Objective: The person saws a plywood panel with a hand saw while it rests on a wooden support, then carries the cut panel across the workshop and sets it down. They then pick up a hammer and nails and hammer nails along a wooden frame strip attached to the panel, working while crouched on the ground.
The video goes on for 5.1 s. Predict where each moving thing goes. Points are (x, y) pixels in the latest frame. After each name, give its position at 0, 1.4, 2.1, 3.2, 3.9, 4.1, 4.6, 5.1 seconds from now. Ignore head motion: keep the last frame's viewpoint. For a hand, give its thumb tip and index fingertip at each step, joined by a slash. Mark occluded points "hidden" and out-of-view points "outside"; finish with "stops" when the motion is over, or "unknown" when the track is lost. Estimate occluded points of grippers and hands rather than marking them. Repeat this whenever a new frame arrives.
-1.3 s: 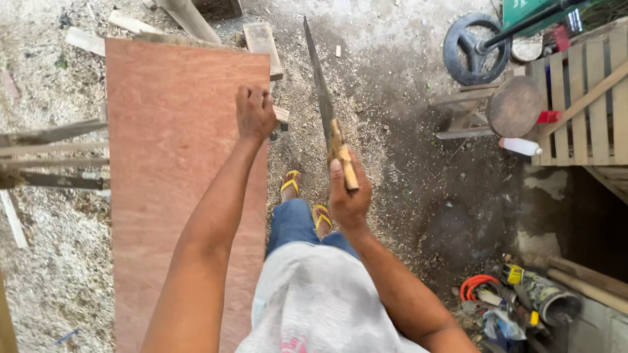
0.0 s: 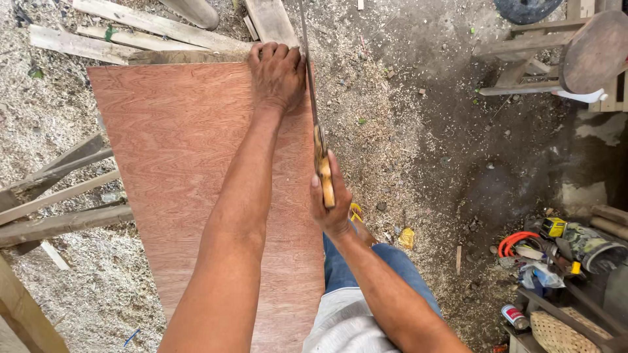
hand saw with wooden handle: (314, 103) (440, 149) (482, 142) (608, 238) outside (617, 212) outside outside
long reddish plywood panel: (201, 196) (303, 262) (343, 291) outside outside outside outside outside
left hand: (310, 48)/(301, 56) (415, 81)/(396, 85) (457, 87)/(433, 94) (525, 106)/(490, 105) (558, 123)/(515, 122) (560, 124)/(517, 126) (562, 126)/(524, 132) (587, 126)/(537, 135)
right hand: (317, 175)/(332, 148) (433, 249)/(459, 211) (471, 245)/(494, 205) outside outside (591, 337)/(625, 286) outside outside

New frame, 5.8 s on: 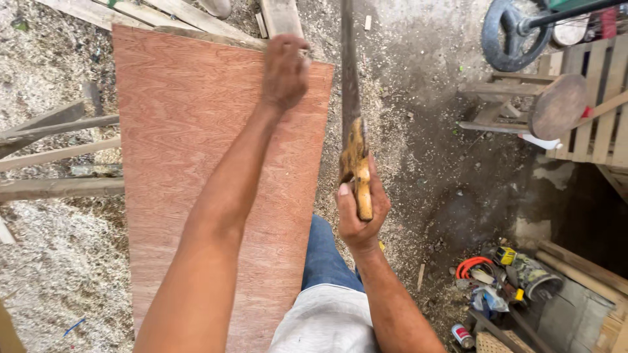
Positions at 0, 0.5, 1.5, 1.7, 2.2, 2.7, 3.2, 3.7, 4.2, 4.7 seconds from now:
hand saw with wooden handle: (351, 98) (296, 91) hidden hidden hidden outside outside outside outside outside
long reddish plywood panel: (211, 176) (228, 196) outside outside outside outside (234, 344) outside outside outside
left hand: (302, 53)/(309, 43) (144, 83)/(125, 97) outside unknown
right hand: (347, 187)/(365, 152) (311, 187)/(324, 152) outside outside outside outside outside outside outside outside

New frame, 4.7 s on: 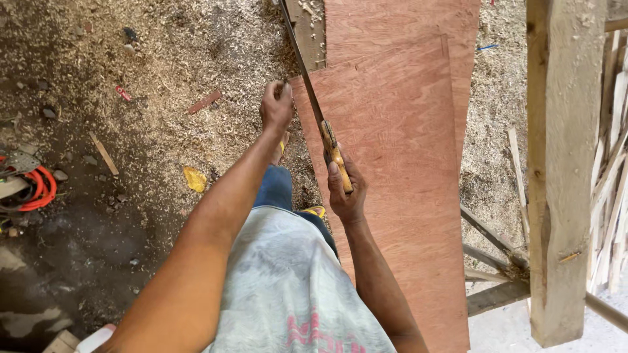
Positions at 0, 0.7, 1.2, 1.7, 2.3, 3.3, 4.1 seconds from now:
hand saw with wooden handle: (312, 96) (313, 101) (309, 99) (303, 92) (295, 80) (297, 87) (299, 88)
long reddish plywood panel: (397, 201) (396, 182) (395, 180) (389, 182) (385, 181) (385, 185) (386, 188)
left hand: (293, 81)/(288, 81) (301, 67)/(299, 75) (295, 63)/(294, 74) (296, 58)/(291, 72) (296, 59)/(289, 72) (293, 60)/(288, 72) (299, 74)/(295, 83)
right hand: (332, 164)/(334, 146) (331, 162)/(336, 143) (328, 159)/(334, 140) (322, 151)/(327, 131) (310, 133)/(314, 115) (313, 148)/(319, 130) (314, 150)/(321, 130)

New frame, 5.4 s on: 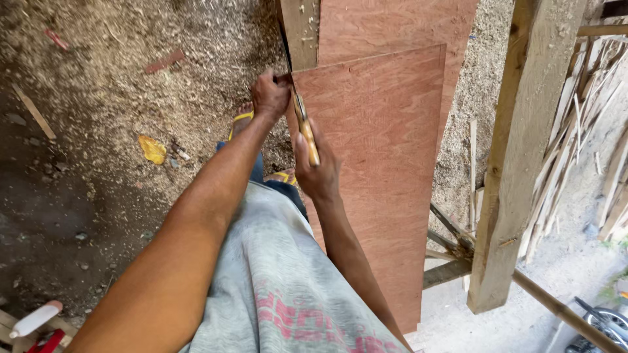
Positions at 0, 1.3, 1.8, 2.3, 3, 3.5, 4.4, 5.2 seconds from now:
hand saw with wooden handle: (292, 80) (397, 167) (415, 209) (398, 267) (391, 257) (391, 258) (390, 256) (386, 245)
long reddish plywood panel: (371, 191) (409, 235) (394, 311) (382, 345) outside outside outside (375, 351)
left hand: (291, 66)/(283, 77) (410, 57)/(423, 32) (420, 168)/(417, 165) (414, 221)/(411, 217) (414, 241)/(410, 236) (399, 230)/(400, 222) (406, 245)/(401, 242) (401, 245)/(396, 240)
right hand: (301, 138)/(310, 117) (375, 228)/(392, 219) (388, 262)/(402, 259) (378, 306)/(382, 301) (376, 288)/(377, 283) (376, 287)/(378, 284) (374, 287)/(378, 281) (372, 276)/(375, 272)

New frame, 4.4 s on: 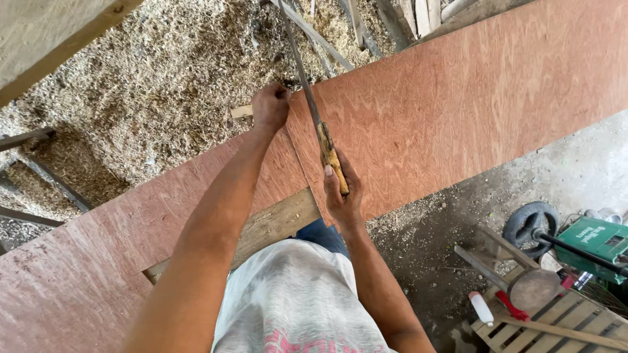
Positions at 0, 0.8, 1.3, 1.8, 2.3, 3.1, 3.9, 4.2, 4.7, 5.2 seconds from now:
hand saw with wooden handle: (312, 105) (304, 106) (318, 141) (314, 131) (310, 116) (234, 134) (226, 157) stops
long reddish plywood panel: (466, 103) (465, 93) (466, 89) (464, 94) (466, 95) (477, 105) (477, 105) (496, 101) (480, 96) (413, 176)
left hand: (289, 85)/(290, 91) (297, 83)/(294, 89) (297, 83)/(294, 90) (296, 81)/(293, 89) (290, 85)/(291, 91) (226, 134)/(237, 137) (344, 181)/(308, 167) (355, 179)/(324, 169) (395, 164)/(377, 158) (384, 223)/(372, 218)
right hand: (330, 169)/(331, 149) (325, 161)/(328, 141) (339, 199)/(342, 175) (337, 187)/(340, 166) (330, 169)/(333, 148) (273, 202)/(261, 179) (342, 169)/(361, 142) (396, 101)/(425, 60) (403, 72)/(418, 34) (427, 155)/(431, 137)

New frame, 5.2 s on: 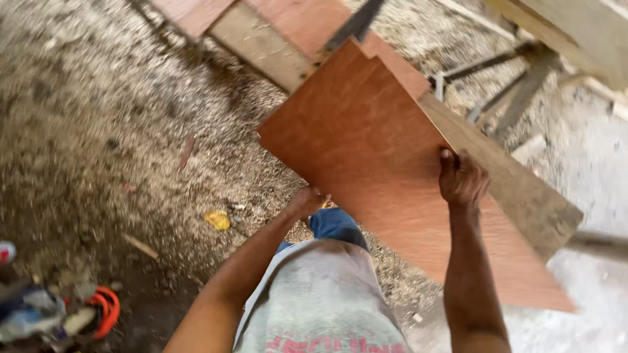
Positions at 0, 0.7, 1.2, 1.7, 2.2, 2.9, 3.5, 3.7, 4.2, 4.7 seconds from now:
long reddish plywood panel: (402, 176) (50, 108) outside outside outside outside outside outside outside outside
left hand: (335, 193)/(329, 188) (238, 188)/(209, 183) (73, 206)/(80, 194) outside outside outside outside outside outside outside
right hand: (443, 149)/(450, 157) (131, 149)/(171, 160) outside outside outside outside outside outside outside outside

